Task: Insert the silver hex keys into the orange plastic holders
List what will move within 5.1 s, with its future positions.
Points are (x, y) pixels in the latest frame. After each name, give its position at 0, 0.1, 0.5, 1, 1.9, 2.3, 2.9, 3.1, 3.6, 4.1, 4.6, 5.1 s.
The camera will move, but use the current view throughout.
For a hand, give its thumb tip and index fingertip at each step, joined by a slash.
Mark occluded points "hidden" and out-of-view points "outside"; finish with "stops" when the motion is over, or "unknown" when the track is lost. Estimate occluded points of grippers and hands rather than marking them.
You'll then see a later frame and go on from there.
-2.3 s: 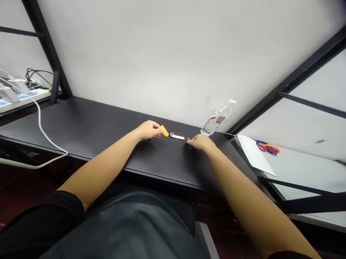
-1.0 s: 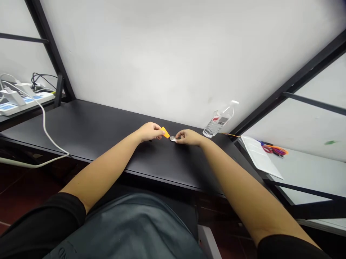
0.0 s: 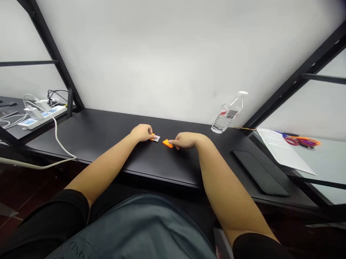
orange plastic hex key holder: (153, 136) (153, 137) (144, 134) (148, 129) (143, 122) (144, 123) (145, 123) (147, 126) (145, 125) (145, 125) (144, 123) (142, 123)
bunch of silver hex keys: (156, 138) (154, 140) (147, 135) (148, 133) (147, 135) (148, 137) (148, 137) (148, 137) (148, 137) (149, 139) (145, 134) (141, 136)
left hand: (157, 136)/(151, 134) (154, 137)/(153, 134) (149, 140)/(145, 133) (153, 130)/(150, 133) (146, 122)/(145, 124) (147, 122)/(146, 124) (149, 125)/(148, 127) (150, 126)/(150, 128) (147, 125)/(147, 127) (146, 124)/(145, 127) stops
right hand: (168, 141)/(180, 149) (171, 138)/(181, 146) (154, 132)/(153, 133) (149, 122)/(153, 131) (146, 128)/(153, 134) (152, 122)/(153, 128) (150, 124)/(150, 128) (153, 121)/(154, 125) (163, 117)/(163, 123) (152, 138)/(158, 141) (141, 137)/(151, 138) (149, 140)/(149, 138)

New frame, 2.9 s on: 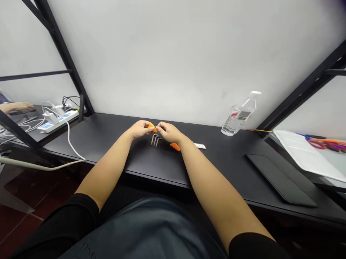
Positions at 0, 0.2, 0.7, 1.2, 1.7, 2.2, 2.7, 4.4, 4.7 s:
orange plastic hex key holder: (151, 127) (154, 129) (152, 128) (152, 128) (151, 127) (149, 126) (147, 129) (139, 150) hidden
bunch of silver hex keys: (200, 145) (200, 145) (200, 145) (200, 145) (200, 145) (200, 145) (200, 145) (192, 145) (191, 145)
bunch of silver hex keys: (155, 140) (155, 140) (155, 140) (156, 142) (152, 137) (148, 140) (147, 139) (152, 137) (152, 137)
left hand: (156, 129)/(155, 130) (157, 130)/(156, 131) (154, 128)/(154, 130) (153, 127)/(152, 130) (152, 126)/(151, 129) (150, 127)/(149, 129) (150, 130)/(148, 131) unknown
right hand: (157, 127)/(157, 131) (160, 124)/(161, 128) (169, 120)/(170, 126) (159, 141)/(165, 144) (148, 140)/(157, 142) (156, 143)/(156, 142) (155, 142)/(151, 140) (196, 149)/(196, 146) (193, 149)/(195, 146)

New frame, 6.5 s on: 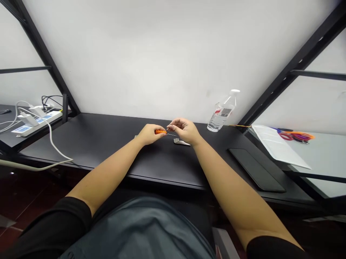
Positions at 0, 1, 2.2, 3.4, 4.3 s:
bunch of silver hex keys: (181, 142) (181, 142) (180, 144) (169, 149) (169, 149)
thin silver hex key: (171, 135) (171, 135) (171, 135) (171, 135) (171, 144)
right hand: (169, 126)/(171, 125) (179, 118)/(179, 118) (182, 140)/(180, 143) (177, 136)/(176, 138) (175, 145)/(175, 142)

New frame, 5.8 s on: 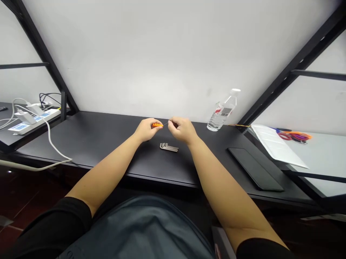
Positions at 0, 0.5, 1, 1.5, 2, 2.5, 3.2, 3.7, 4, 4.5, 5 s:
thin silver hex key: (169, 124) (182, 137) (176, 139) (170, 123) (166, 123) (165, 124) (162, 126) (163, 128) (164, 129) hidden hidden
small silver hex key: hidden hidden hidden hidden hidden hidden hidden hidden (170, 146) (168, 131) (168, 126)
right hand: (169, 123)/(171, 128) (177, 121)/(176, 124) (176, 144)/(178, 142) (171, 122)/(172, 121) (167, 123)/(168, 122) (167, 123)/(167, 123) (165, 127)/(160, 127) (164, 135)/(167, 136) (169, 153)/(173, 149) (169, 133)/(172, 134) (169, 122)/(170, 123)

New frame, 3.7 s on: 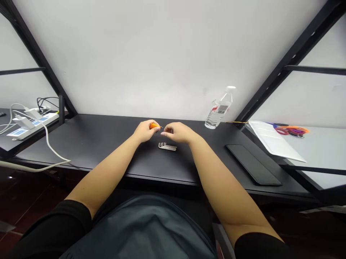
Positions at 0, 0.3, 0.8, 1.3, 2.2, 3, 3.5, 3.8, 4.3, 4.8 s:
small silver hex key: hidden (169, 145) (165, 130) (165, 126) (162, 125) (161, 126) (163, 129) (164, 129) hidden hidden
silver hex key: hidden hidden hidden hidden hidden hidden (167, 145) (166, 146) (169, 122) (164, 123)
right hand: (162, 134)/(165, 135) (168, 152)/(171, 148) (166, 133)/(170, 133) (166, 122)/(168, 122) (163, 125)/(164, 127) (163, 127)/(160, 127) (167, 150)/(169, 144) (168, 153)/(170, 149) (172, 118)/(173, 117) (166, 120)/(166, 119)

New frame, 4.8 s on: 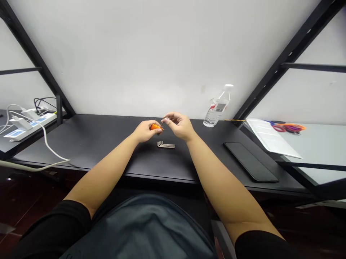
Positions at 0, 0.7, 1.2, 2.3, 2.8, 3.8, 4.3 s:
silver hex key: hidden hidden (165, 143) (162, 123) (161, 121) (160, 126) hidden
right hand: (164, 119)/(164, 118) (161, 127)/(158, 129) (164, 147)/(168, 143) (163, 123)/(162, 122) (167, 118)/(166, 120) (169, 121)/(169, 120) (164, 122)/(163, 120)

